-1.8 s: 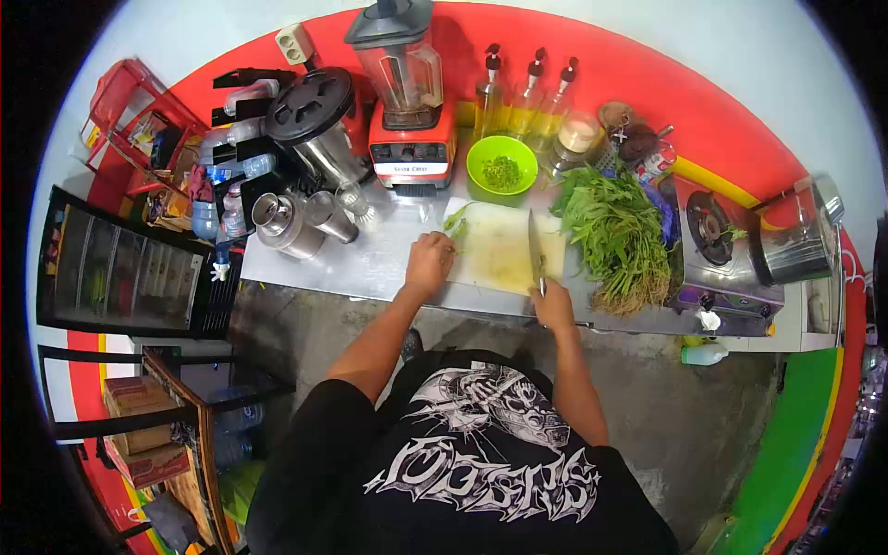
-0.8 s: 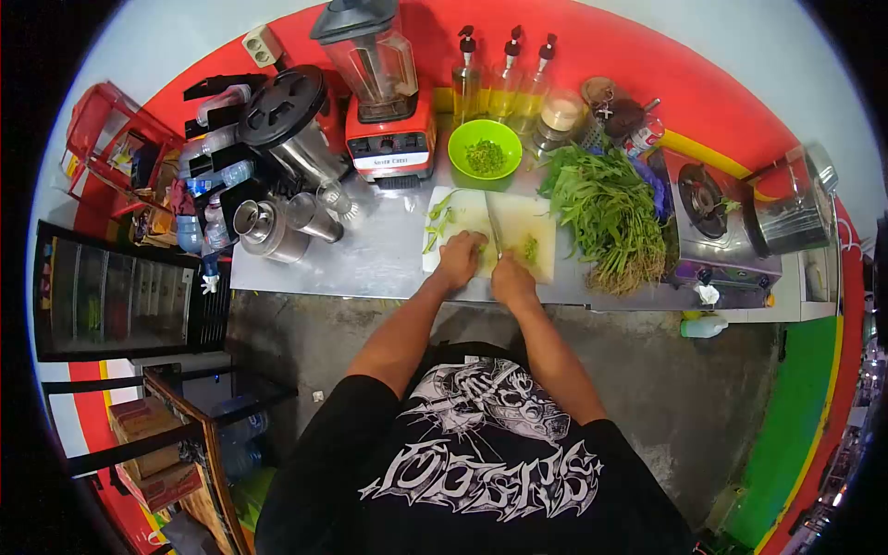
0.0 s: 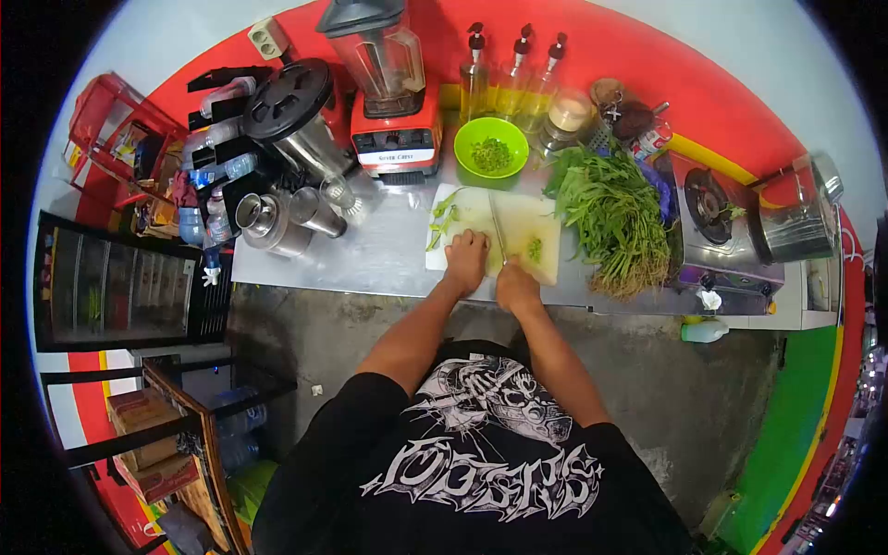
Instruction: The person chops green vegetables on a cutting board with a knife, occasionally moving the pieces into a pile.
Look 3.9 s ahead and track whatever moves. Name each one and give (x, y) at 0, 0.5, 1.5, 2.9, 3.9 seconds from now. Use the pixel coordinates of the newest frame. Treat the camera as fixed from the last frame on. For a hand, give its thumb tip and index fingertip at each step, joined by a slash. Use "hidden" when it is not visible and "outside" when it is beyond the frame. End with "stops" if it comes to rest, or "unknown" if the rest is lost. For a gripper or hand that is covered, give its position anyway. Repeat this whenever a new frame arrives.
right hand: (505, 273)/(512, 264) (506, 273)/(515, 261) (501, 274)/(511, 264) (489, 277)/(503, 272) (486, 273)/(495, 267)

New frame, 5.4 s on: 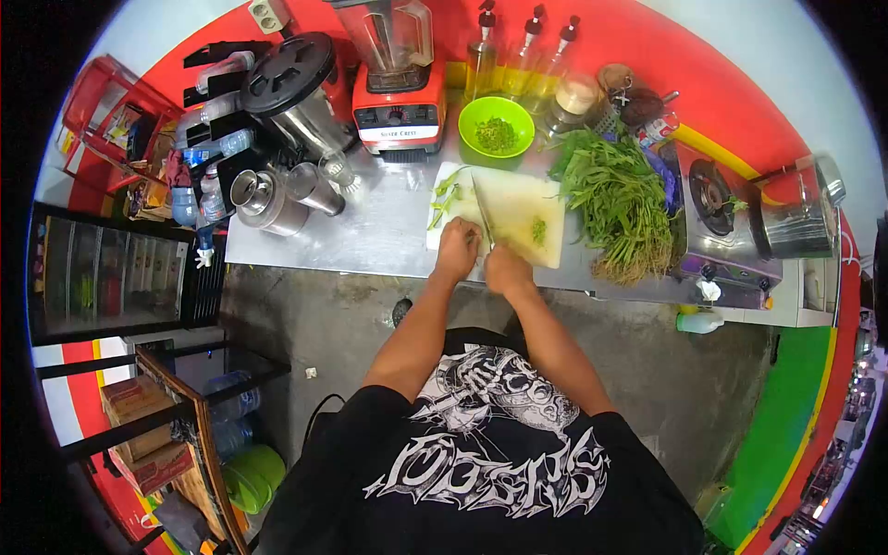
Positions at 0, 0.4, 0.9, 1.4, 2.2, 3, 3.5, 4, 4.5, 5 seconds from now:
kitchen knife: (484, 218) (484, 219) (484, 222) (482, 220) (518, 218) (509, 218) stops
green vegetable stems: (472, 236) (470, 239) (468, 241) (468, 238) (496, 232) (495, 235) (493, 234) (491, 236) (487, 238) (484, 240)
left hand: (477, 234)/(477, 230) (478, 234)/(475, 230) (475, 235)/(476, 230) (475, 235)/(475, 232) (500, 232)/(504, 224) (500, 232)/(503, 225) (500, 233)/(502, 226) (498, 233)/(501, 228) (496, 234)/(496, 229) (488, 235)/(495, 232)
right hand: (489, 257)/(498, 249) (492, 262)/(500, 254) (494, 262)/(501, 256) (491, 264)/(499, 252) (510, 253)/(523, 253) (509, 263)/(516, 252) (506, 264)/(515, 253) (507, 260)/(515, 252) (502, 267)/(512, 258) (503, 265)/(514, 251)

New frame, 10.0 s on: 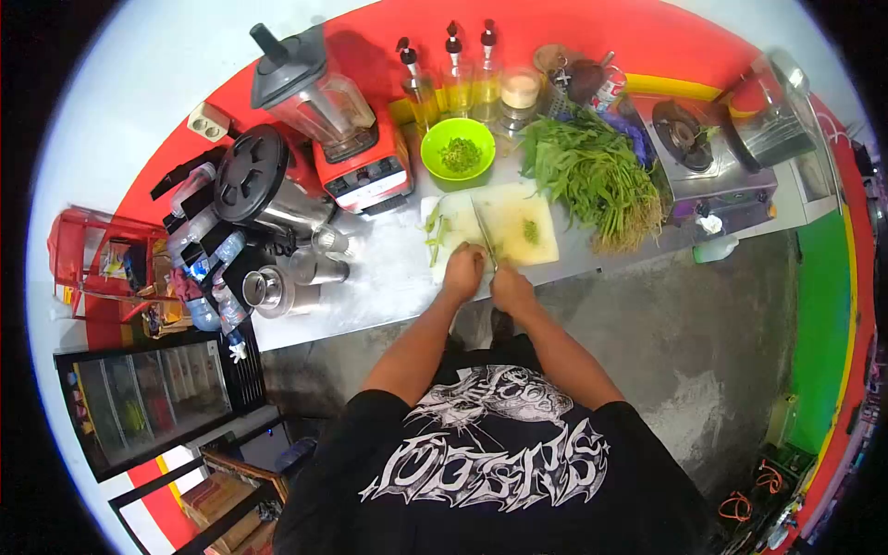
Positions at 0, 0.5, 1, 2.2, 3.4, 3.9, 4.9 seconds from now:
kitchen knife: (486, 237) (524, 230) (513, 236) (507, 239) stops
green vegetable stems: (481, 257) (497, 252) (510, 246) (504, 248) stops
left hand: (479, 257)/(481, 252) (494, 253)/(496, 247) (510, 251)/(512, 246) (502, 249)/(503, 242) (503, 254)/(502, 248) stops
right hand: (496, 275)/(503, 266) (534, 266)/(543, 260) (534, 274)/(539, 270) (528, 273)/(531, 267) (527, 271)/(528, 264) (523, 277)/(527, 264) (522, 279)/(525, 268)

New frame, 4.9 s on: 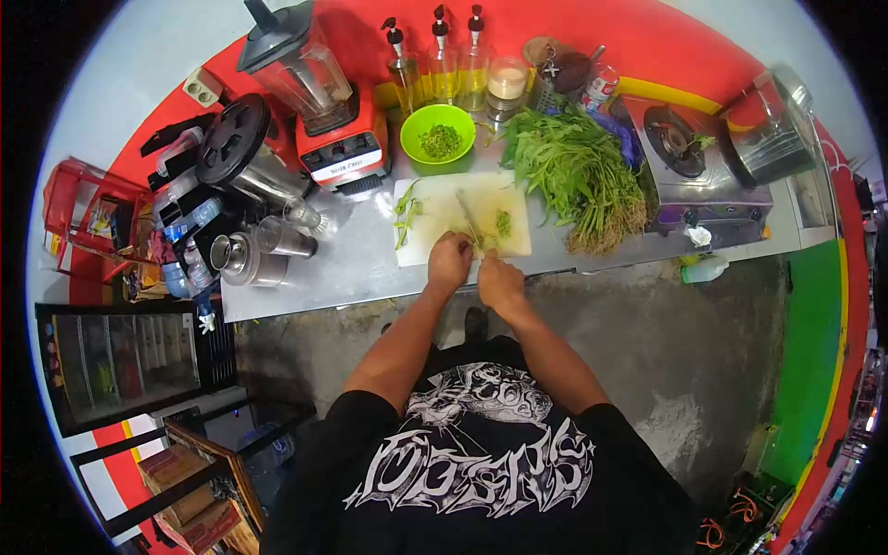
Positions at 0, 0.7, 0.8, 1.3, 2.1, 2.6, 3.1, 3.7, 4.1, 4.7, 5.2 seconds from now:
kitchen knife: (472, 226) (471, 224) (469, 223) (468, 222) (466, 225) (463, 223) (461, 223) (460, 223) (482, 215) (490, 229) (503, 213)
left hand: (468, 245)/(469, 240) (466, 242)/(467, 238) (465, 244)/(466, 239) (463, 243)/(465, 240) (461, 245)/(464, 240) (462, 246)/(464, 243) (462, 245)/(461, 241) (460, 244)/(461, 240) (439, 258)/(439, 238) (418, 265)/(422, 242) (400, 239)/(394, 227)
right hand: (489, 270)/(494, 259) (487, 270)/(490, 260) (485, 268)/(489, 257) (485, 263)/(487, 255) (484, 270)/(488, 261) (479, 265)/(484, 257) (479, 264)/(484, 252) (477, 265)/(483, 255) (489, 250)/(498, 244) (501, 255)/(509, 253) (517, 242)/(528, 245)

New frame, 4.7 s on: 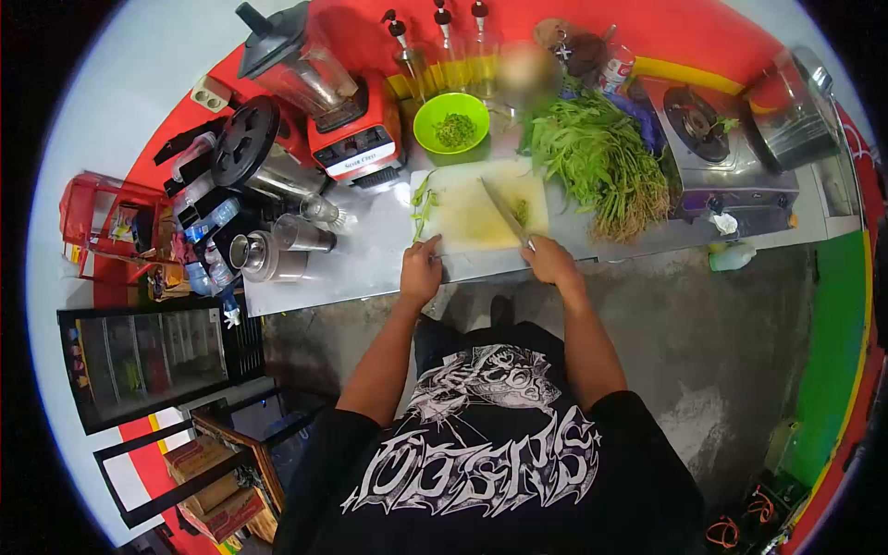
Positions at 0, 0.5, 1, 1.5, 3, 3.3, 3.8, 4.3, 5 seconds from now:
kitchen knife: (508, 218) (520, 202) (513, 197) (497, 206) (487, 218) (485, 216) (479, 211) stops
green vegetable stems: (419, 228) (417, 222) (409, 230) (460, 237) (483, 236) stops
left hand: (436, 257)/(439, 233) (417, 231)/(410, 219) (411, 227)/(409, 225) (465, 235)/(461, 232) (471, 234)/(477, 232) stops
right hand: (519, 245)/(528, 243) (535, 232)/(547, 234) (526, 226)/(539, 228) (506, 231)/(520, 235) (496, 252)/(506, 250) (492, 250)/(502, 251) (497, 248)/(502, 241) (492, 253)/(499, 250) (490, 249)/(493, 244)

